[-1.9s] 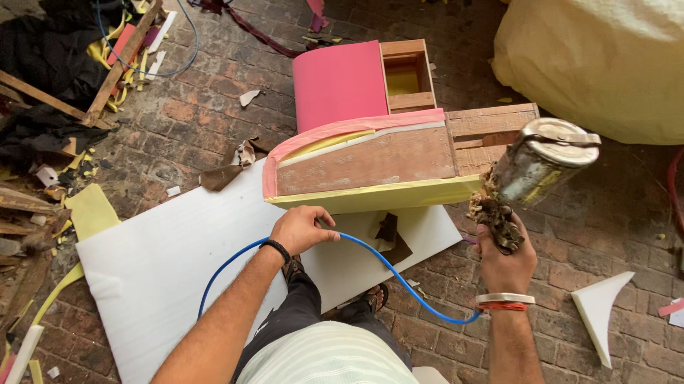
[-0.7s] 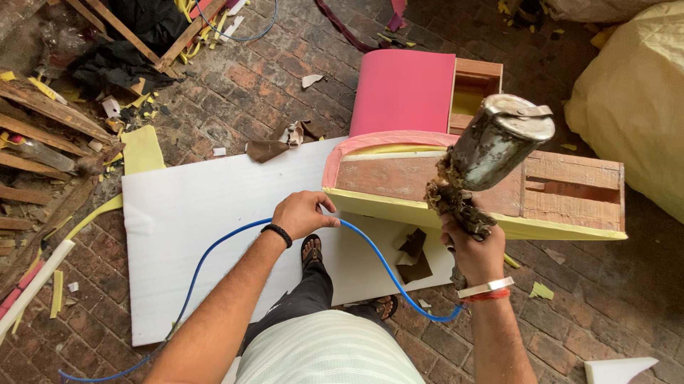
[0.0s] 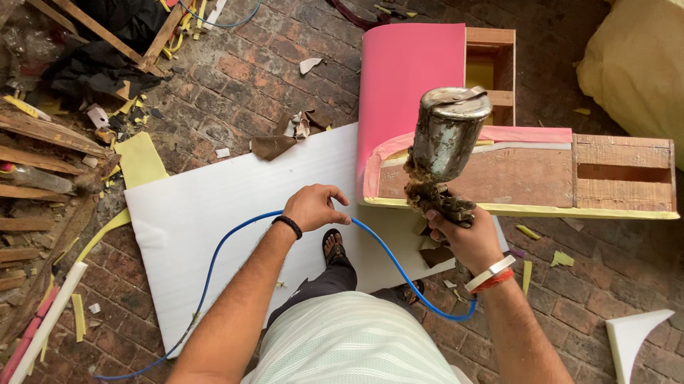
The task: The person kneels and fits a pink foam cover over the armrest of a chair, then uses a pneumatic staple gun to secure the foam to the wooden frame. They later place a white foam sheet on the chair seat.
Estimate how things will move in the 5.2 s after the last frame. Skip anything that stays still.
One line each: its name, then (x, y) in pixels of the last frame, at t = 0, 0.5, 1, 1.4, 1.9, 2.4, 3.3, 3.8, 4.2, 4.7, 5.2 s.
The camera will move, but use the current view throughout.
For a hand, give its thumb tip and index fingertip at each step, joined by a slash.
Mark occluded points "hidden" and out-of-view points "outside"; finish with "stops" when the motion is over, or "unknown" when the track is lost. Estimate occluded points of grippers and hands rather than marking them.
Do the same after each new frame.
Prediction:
metal glue spray gun: (441, 155) (516, 134) (669, 155) outside outside outside outside outside (530, 264) (405, 200) outside
blue spray gun air hose: (357, 223) (357, 206) (395, 209) (430, 216) (478, 231) (525, 246) (522, 276) (451, 276) (355, 274) (261, 243) (63, 200)
left hand: (349, 225)/(342, 207) (350, 209)/(342, 195) (379, 210)/(371, 201) (408, 215)/(399, 208) (449, 228)/(441, 220) (486, 240)/(476, 229) (489, 267)/(483, 251) (430, 268)/(423, 248) (345, 267)/(346, 250) (263, 241)/(262, 225) (143, 150)/(137, 134)
right hand: (429, 213)/(431, 205) (474, 192)/(480, 180) (576, 198)/(583, 194) (622, 207)/(632, 199) (683, 236)/outside outside (674, 309)/(677, 295) (587, 290)/(591, 270) (474, 299)/(478, 282) (394, 239)/(406, 217) (178, 48)/(187, 27)

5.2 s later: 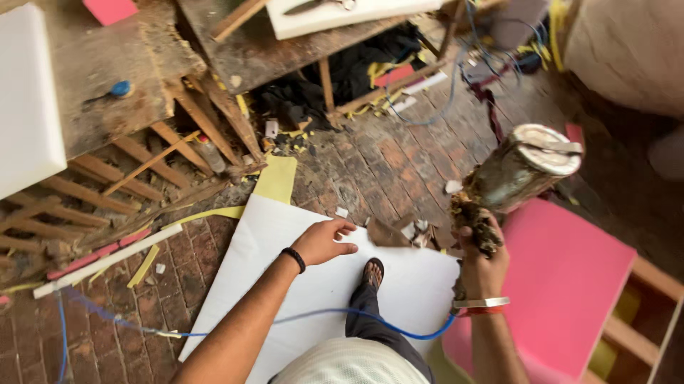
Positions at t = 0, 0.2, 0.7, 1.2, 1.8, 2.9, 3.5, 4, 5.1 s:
metal glue spray gun: (509, 181) (393, 97) (189, 45) (162, 11) (172, 24) (175, 24) (174, 13) stops
blue spray gun air hose: (321, 311) (295, 232) (129, 151) (194, 112) (238, 119) (219, 121) (138, 115) hidden hidden
long wooden stick: (240, 16) (240, 16) (240, 16) (240, 16) (240, 16) (240, 16) outside outside outside
wide white foam slab: (358, 11) (358, 11) (358, 11) (358, 11) (358, 11) (358, 11) (358, 11) (358, 11) outside
left hand: (354, 253)/(352, 232) (362, 214)/(365, 193) (268, 119)/(269, 111) (213, 71)/(204, 72) (203, 77)/(185, 73) (204, 74)/(195, 77) (264, 44)/(255, 30) outside outside
right hand: (465, 228)/(476, 211) (377, 155)/(387, 140) (229, 97)/(241, 71) (254, 80)/(269, 78) (309, 70)/(314, 70) (291, 41)/(294, 40) (341, 14)/(350, 11) (400, 9)/outside outside/(426, 6)

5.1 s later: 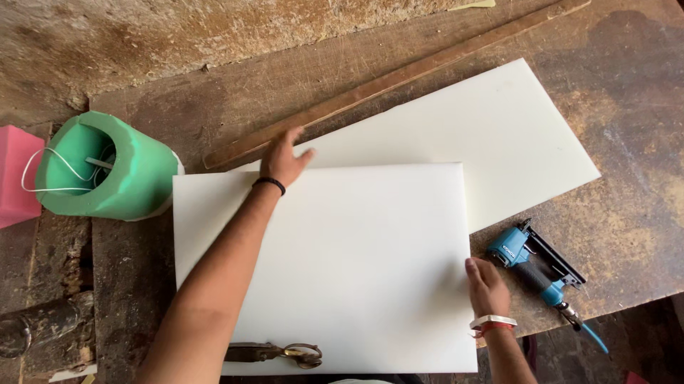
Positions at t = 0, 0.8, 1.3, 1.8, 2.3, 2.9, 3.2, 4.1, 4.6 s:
long white foam sheet: (481, 139) (538, 110) outside outside outside outside outside hidden outside
wide white foam slab: (326, 261) (330, 276) (330, 258) (333, 313) (333, 313) hidden hidden hidden hidden
left hand: (315, 152)/(300, 130) (301, 205)/(275, 182) (327, 193)/(319, 156) (584, 363)/(654, 319) outside outside outside outside outside
right hand: (470, 266)/(472, 264) (537, 172)/(528, 178) outside outside outside outside outside unknown

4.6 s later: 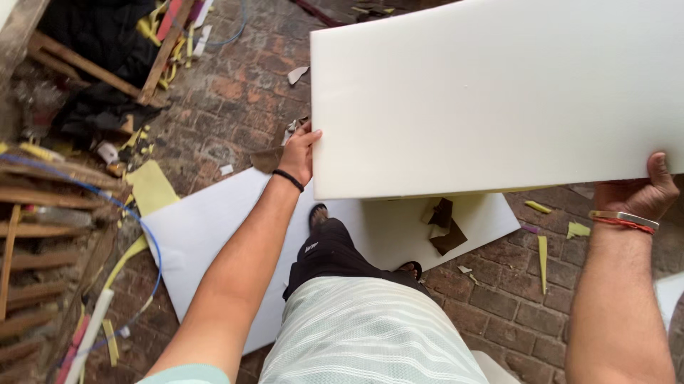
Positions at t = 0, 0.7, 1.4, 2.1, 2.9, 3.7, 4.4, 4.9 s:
long white foam sheet: (508, 96) (477, 74) (467, 83) (474, 81) (472, 79) (467, 87) (472, 89) (523, 93)
left hand: (320, 129)/(323, 115) (333, 127)/(327, 101) (335, 131)/(328, 108) (339, 127)/(321, 115) (329, 126)/(323, 111) (323, 125)/(312, 110) (342, 132)/(324, 105) (407, 146)/(393, 114)
right hand: (656, 152)/(657, 127) (604, 114)/(606, 98) (598, 119)/(598, 103) (604, 119)/(603, 104) (608, 122)/(606, 108) (601, 129)/(596, 114) (596, 128)/(597, 114) (587, 132)/(602, 121)

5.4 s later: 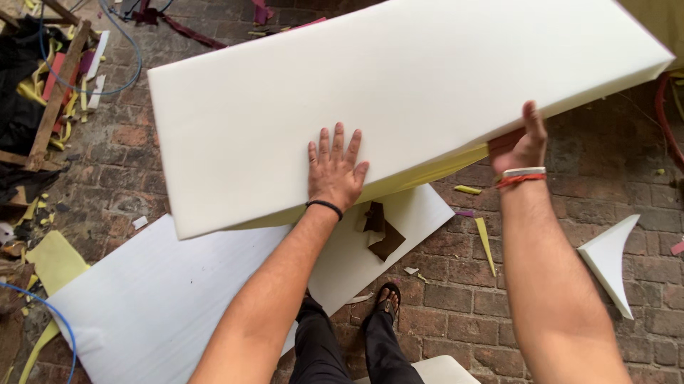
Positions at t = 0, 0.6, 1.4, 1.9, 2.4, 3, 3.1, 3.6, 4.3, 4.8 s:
long white foam sheet: (390, 112) (391, 119) (369, 121) (367, 120) (369, 109) (388, 110) (386, 115) (384, 112) (381, 99) (351, 82)
left hand: (365, 162)/(356, 130) (430, 161)/(422, 124) (473, 150)/(461, 109) (495, 142)/(502, 110) (412, 114)/(396, 75) (410, 136)/(390, 92) (363, 123)/(337, 90) (349, 130)/(324, 96) (295, 148)/(263, 119) (246, 161)/(215, 129)
right hand: (521, 98)/(516, 89) (529, 107)/(564, 97) (551, 112)/(566, 109) (550, 114)/(602, 108) (453, 103)/(480, 69) (402, 96)/(416, 64) (401, 100)/(414, 68) (348, 125)/(361, 90) (306, 146)/(314, 110) (298, 118)/(305, 81)

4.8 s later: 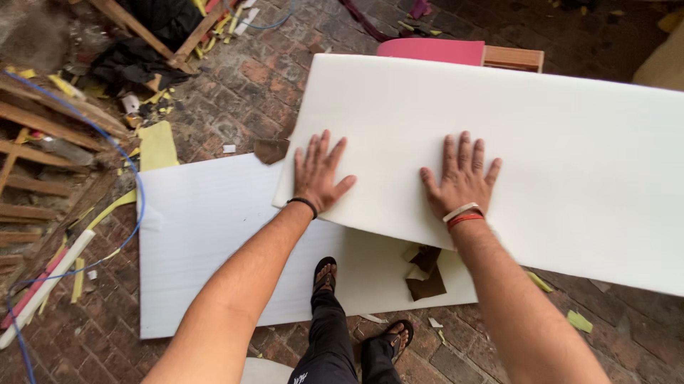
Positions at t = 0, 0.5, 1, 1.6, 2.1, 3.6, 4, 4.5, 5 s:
long white foam sheet: (502, 165) (511, 167) (524, 171) (503, 187) (485, 177) (524, 159) (536, 157) (521, 153) (506, 150)
left hand: (356, 181)/(344, 139) (334, 186)/(318, 149) (423, 160)/(416, 127) (492, 202)/(484, 159) (503, 195)/(497, 151) (511, 227)/(517, 186) (452, 202)/(449, 163) (388, 187)/(376, 147) (344, 180)/(330, 137)
right hand: (426, 171)/(454, 138) (430, 167)/(456, 134) (425, 170)/(450, 139) (527, 216)/(580, 193) (602, 230)/(670, 209) (517, 221)/(554, 190) (497, 201)/(536, 177) (457, 196)/(488, 168) (397, 199)/(420, 164)

